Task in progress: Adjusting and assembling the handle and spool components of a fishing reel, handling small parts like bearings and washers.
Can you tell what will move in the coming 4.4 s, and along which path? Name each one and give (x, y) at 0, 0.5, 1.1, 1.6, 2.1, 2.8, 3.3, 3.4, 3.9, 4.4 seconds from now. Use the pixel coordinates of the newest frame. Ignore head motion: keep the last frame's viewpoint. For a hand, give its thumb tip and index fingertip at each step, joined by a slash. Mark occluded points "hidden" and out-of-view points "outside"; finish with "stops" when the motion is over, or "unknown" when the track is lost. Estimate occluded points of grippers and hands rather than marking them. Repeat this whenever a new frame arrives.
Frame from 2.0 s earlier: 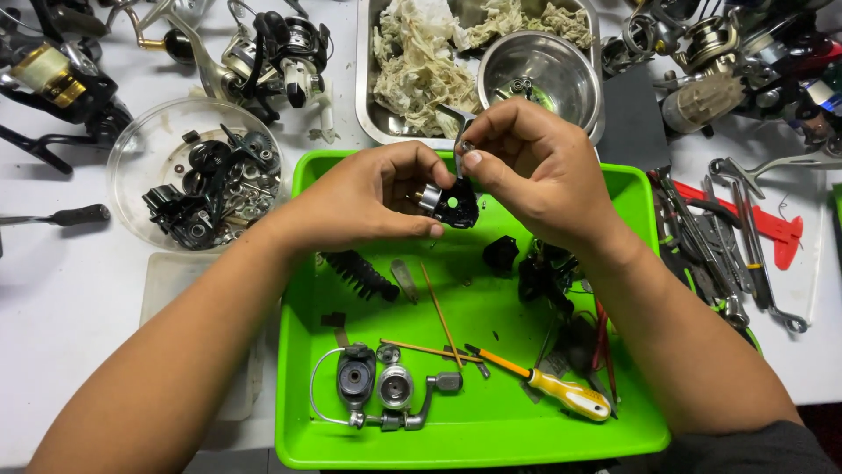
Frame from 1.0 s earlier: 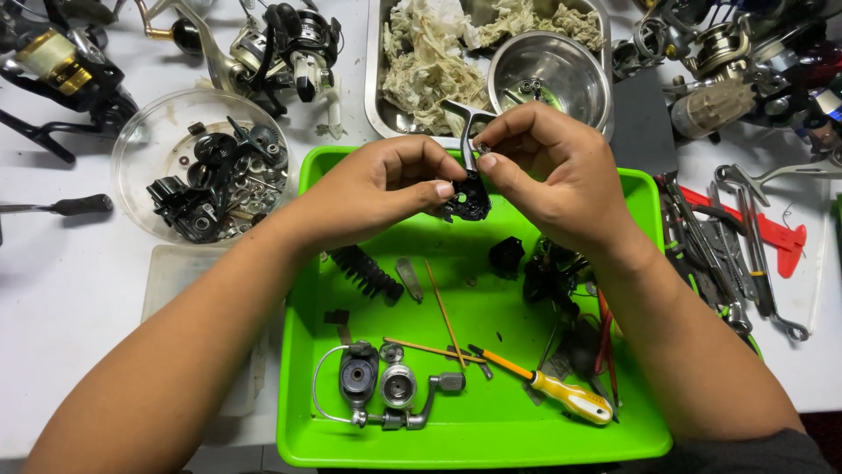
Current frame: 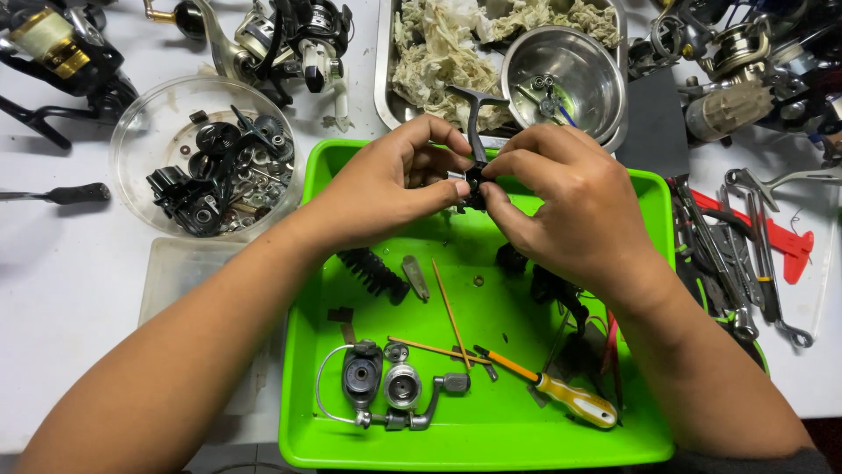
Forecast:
black fishing reel body with metal foot: (475, 182) (478, 180) (478, 175) (480, 174) (486, 176) (484, 174) (474, 169) (475, 168) (439, 133) (421, 115)
left hand: (464, 190)/(463, 156) (466, 192)/(463, 156) (463, 191)/(463, 154) (464, 188)/(463, 151) (468, 190)/(470, 155) (467, 181)/(464, 142) (456, 170)/(455, 134) (457, 166)/(457, 127) (422, 126)/(444, 88) (401, 113)/(418, 82)
right hand: (486, 181)/(489, 174) (485, 180)/(493, 167) (479, 180)/(496, 159) (482, 182)/(495, 152) (485, 182)/(502, 141) (490, 172)/(512, 136) (490, 167)/(510, 134) (490, 166)/(510, 135) (496, 150)/(502, 143) (468, 218)/(470, 214)

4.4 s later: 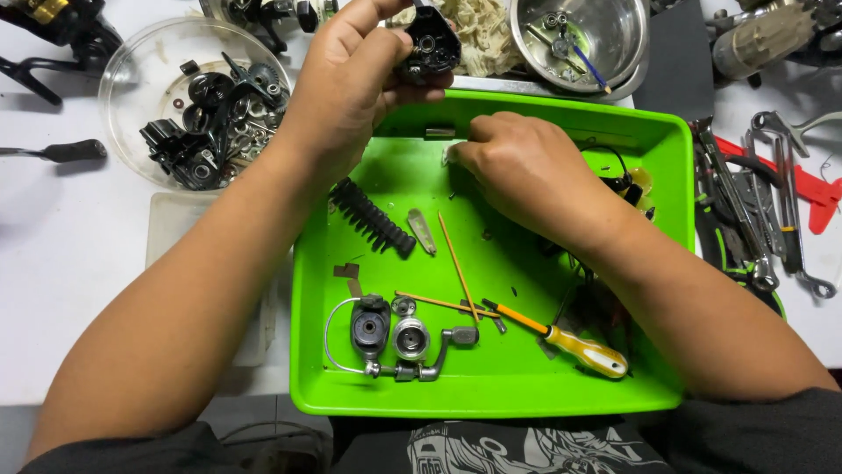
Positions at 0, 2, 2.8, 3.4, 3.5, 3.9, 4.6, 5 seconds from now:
black fishing reel body with metal foot: (428, 45) (419, 60) (434, 63) (431, 57) (433, 62) (438, 68) (457, 88) (473, 106)
thin wooden stick: (459, 269) (459, 269) (459, 269) (459, 269) (459, 269) (448, 241) (579, 125) (606, 7)
small white tissue wad: (450, 155) hidden hidden (485, 275) stops
left hand: (407, 41)/(424, 7) (409, 25)/(407, 22) (409, 62)/(429, 40) (407, 58)/(429, 21) (411, 59)/(433, 23) (417, 63)/(443, 24) (441, 75)/(463, 45) (459, 92)/(481, 69)
right hand: (479, 165)/(481, 161) (534, 104)/(530, 97) (478, 196)/(484, 195) (561, 193)/(505, 186) (506, 252)/(494, 248) (471, 283)/(480, 293) (571, 168)/(578, 146) (552, 53)/(576, 1)

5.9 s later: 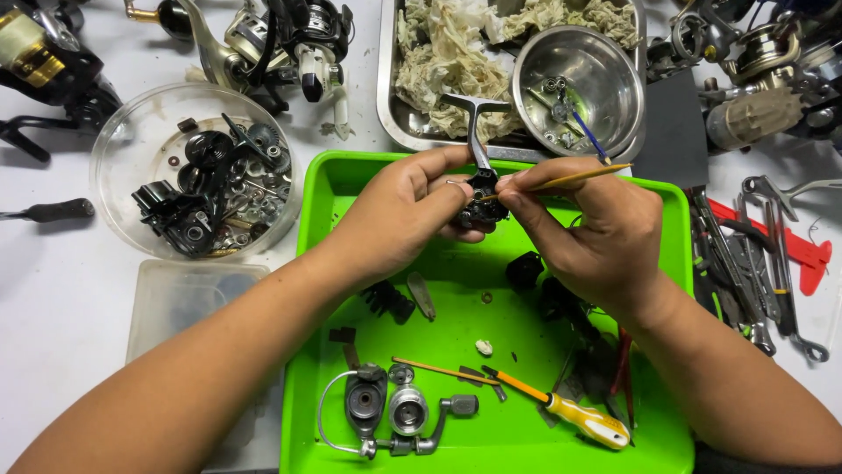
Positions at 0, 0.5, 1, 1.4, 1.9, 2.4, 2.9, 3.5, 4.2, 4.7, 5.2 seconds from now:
thin wooden stick: (553, 183) (548, 195) (561, 183) (555, 190) (574, 188) (559, 196) (565, 194) (555, 197) stops
left hand: (473, 186)/(499, 159) (473, 190)/(502, 158) (475, 185)/(480, 155) (477, 192)/(502, 164) (481, 195)/(507, 160) (476, 196)/(503, 164) (478, 193)/(491, 159) (478, 196)/(496, 161) (481, 198)/(511, 165) (481, 199)/(502, 167) (479, 196)/(501, 167)
right hand: (507, 191)/(519, 183) (499, 199)/(512, 196) (509, 190)/(524, 183) (504, 195)/(517, 188) (514, 195)/(532, 190) (507, 203)/(516, 201) stops

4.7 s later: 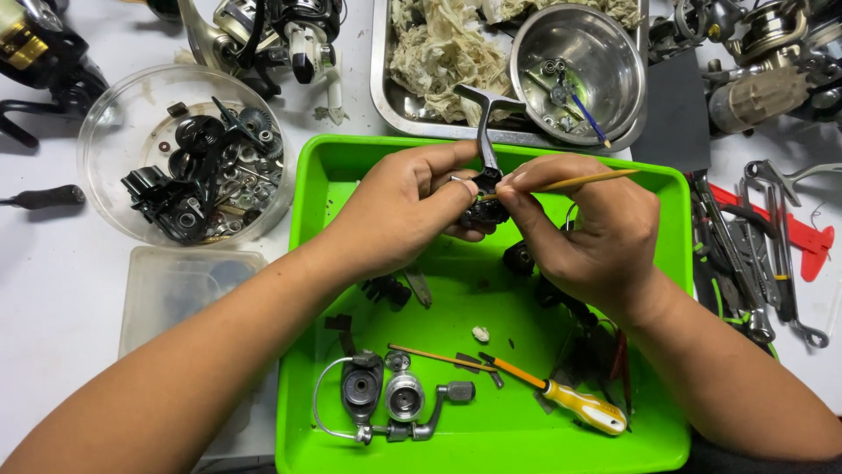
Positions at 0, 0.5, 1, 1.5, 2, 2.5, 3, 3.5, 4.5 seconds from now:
thin wooden stick: (558, 184) (553, 182) (556, 182) (548, 181) (547, 187) (540, 193) (544, 184) stops

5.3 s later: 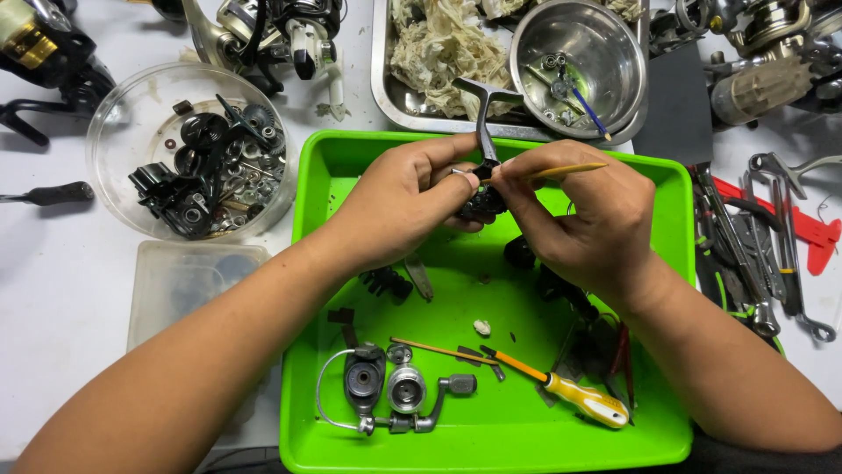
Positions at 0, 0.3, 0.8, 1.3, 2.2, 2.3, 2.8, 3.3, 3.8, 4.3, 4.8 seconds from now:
black fishing reel body with metal foot: (485, 188) (485, 188) (486, 189) (488, 191) (485, 189) (486, 189) (486, 189) (485, 188) (487, 185) (377, 54) (367, 51)
thin wooden stick: (543, 172) (543, 175) (542, 177) (550, 167) (544, 162) (545, 162) (544, 166) (538, 176) (552, 168) (579, 44) outside
left hand: (476, 178)/(505, 148) (475, 178)/(504, 147) (476, 178)/(505, 145) (479, 179)/(508, 145) (477, 179)/(501, 146) (477, 179)/(503, 145) (478, 179)/(504, 144) (478, 181)/(501, 145) (477, 177)/(497, 139) (352, 46)/outside (340, 42)/outside
right hand: (498, 176)/(509, 177) (497, 177)/(505, 178) (500, 176)/(508, 182) (506, 173)/(516, 167) (495, 177)/(509, 170) (498, 174)/(511, 169) (498, 174)/(509, 169) (494, 180)/(500, 180) (502, 171)/(514, 169) (533, 65)/(532, 55) (458, 16)/(454, 29)

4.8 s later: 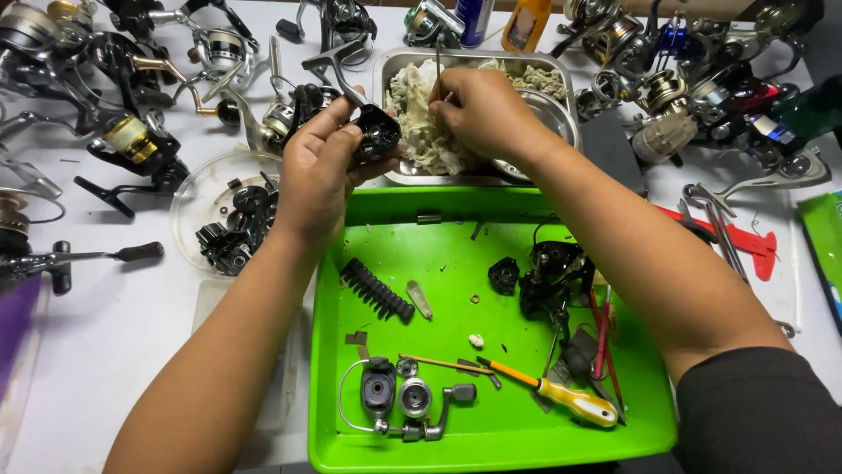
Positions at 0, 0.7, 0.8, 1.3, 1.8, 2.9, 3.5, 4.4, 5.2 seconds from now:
black fishing reel body with metal foot: (374, 133) (384, 142) (384, 142) (392, 146) (401, 155) (435, 187) (437, 191) (432, 198) (435, 210)
thin wooden stick: (438, 76) (441, 52) (440, 51) (505, 53) hidden (471, 320) stops
left hand: (356, 128)/(355, 96) (369, 137)/(370, 106) (371, 137)/(373, 106) (376, 141)/(378, 113) (383, 159)/(389, 121) (413, 189)/(425, 147) (424, 194)/(426, 154) (415, 202)/(427, 169) (418, 214)/(438, 183)
right hand: (435, 107)/(433, 115) (427, 80)/(438, 82) (424, 81)/(437, 83) (475, 92)/(474, 93) (483, 308)/(447, 244) (475, 273)/(442, 249) (607, 124)/(609, 95) (548, 145)/(539, 143) (521, 168)/(520, 163)

